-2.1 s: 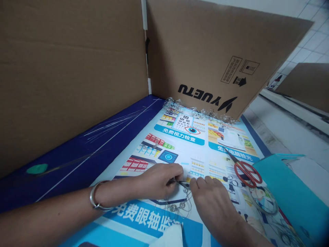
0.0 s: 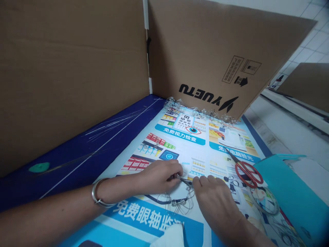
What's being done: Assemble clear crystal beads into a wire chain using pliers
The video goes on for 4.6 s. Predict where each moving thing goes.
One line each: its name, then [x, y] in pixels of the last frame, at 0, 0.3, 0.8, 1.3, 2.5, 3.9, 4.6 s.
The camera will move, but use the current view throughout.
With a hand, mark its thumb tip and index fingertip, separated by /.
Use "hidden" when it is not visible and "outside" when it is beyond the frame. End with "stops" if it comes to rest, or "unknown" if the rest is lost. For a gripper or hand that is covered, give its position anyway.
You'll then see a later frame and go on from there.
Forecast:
left hand: [176, 179]/[181, 177] [176, 179]/[180, 177] [173, 180]/[177, 177] [173, 181]/[176, 179] [182, 173]/[179, 178] stops
right hand: [203, 189]/[197, 187] [203, 189]/[197, 188] [203, 189]/[197, 187] [202, 189]/[197, 188] [202, 186]/[199, 188] [198, 185]/[195, 184] [197, 184]/[197, 186]

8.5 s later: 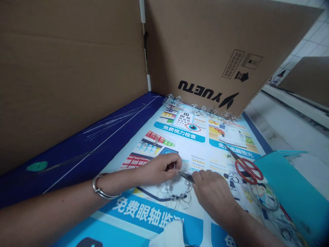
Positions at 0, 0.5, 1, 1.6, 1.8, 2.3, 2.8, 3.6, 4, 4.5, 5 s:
needle-nose pliers: [189, 178] [190, 176] [191, 176] [190, 176] [190, 176] [191, 174] [193, 172] [191, 172] [193, 170] [192, 175] [190, 175]
left hand: [177, 171]/[179, 172] [176, 171]/[179, 172] [176, 171]/[179, 172] [176, 171]/[178, 173] [176, 170]/[178, 173] [177, 170]/[177, 174] [175, 171]/[180, 176] [176, 168]/[181, 171] [178, 164]/[181, 168] stops
right hand: [199, 182]/[197, 183] [197, 180]/[196, 180] [196, 181]/[196, 180] [196, 180]/[197, 182] [197, 180]/[197, 180] [194, 179]/[194, 169] [195, 176]/[199, 174] [192, 176]/[195, 171] [196, 176]/[198, 171] [193, 181]/[197, 177] [192, 181]/[197, 182]

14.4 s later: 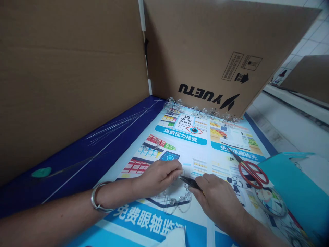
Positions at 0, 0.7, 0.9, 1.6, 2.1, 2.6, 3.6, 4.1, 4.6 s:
needle-nose pliers: [191, 183] [191, 183] [191, 183] [193, 183] [192, 185] [194, 185] [195, 180] [196, 177] [201, 175]
crystal bead wire chain: [176, 196] [176, 197] [176, 197] [176, 196] [176, 197] [176, 197] [175, 192] [178, 192] [184, 193]
left hand: [180, 171]/[179, 176] [181, 173]/[180, 177] [181, 173]/[180, 178] [181, 175]/[180, 178] [181, 177]/[182, 180] [181, 175]/[180, 180] [180, 171]/[179, 177] [181, 171]/[184, 175] [188, 173]/[190, 174]
right hand: [194, 187]/[197, 189] [192, 189]/[195, 188] [193, 189]/[195, 188] [193, 189]/[194, 189] [194, 190]/[196, 189] [194, 190]/[197, 190] [196, 184]/[201, 187] [197, 183]/[199, 183] [203, 181]/[206, 180]

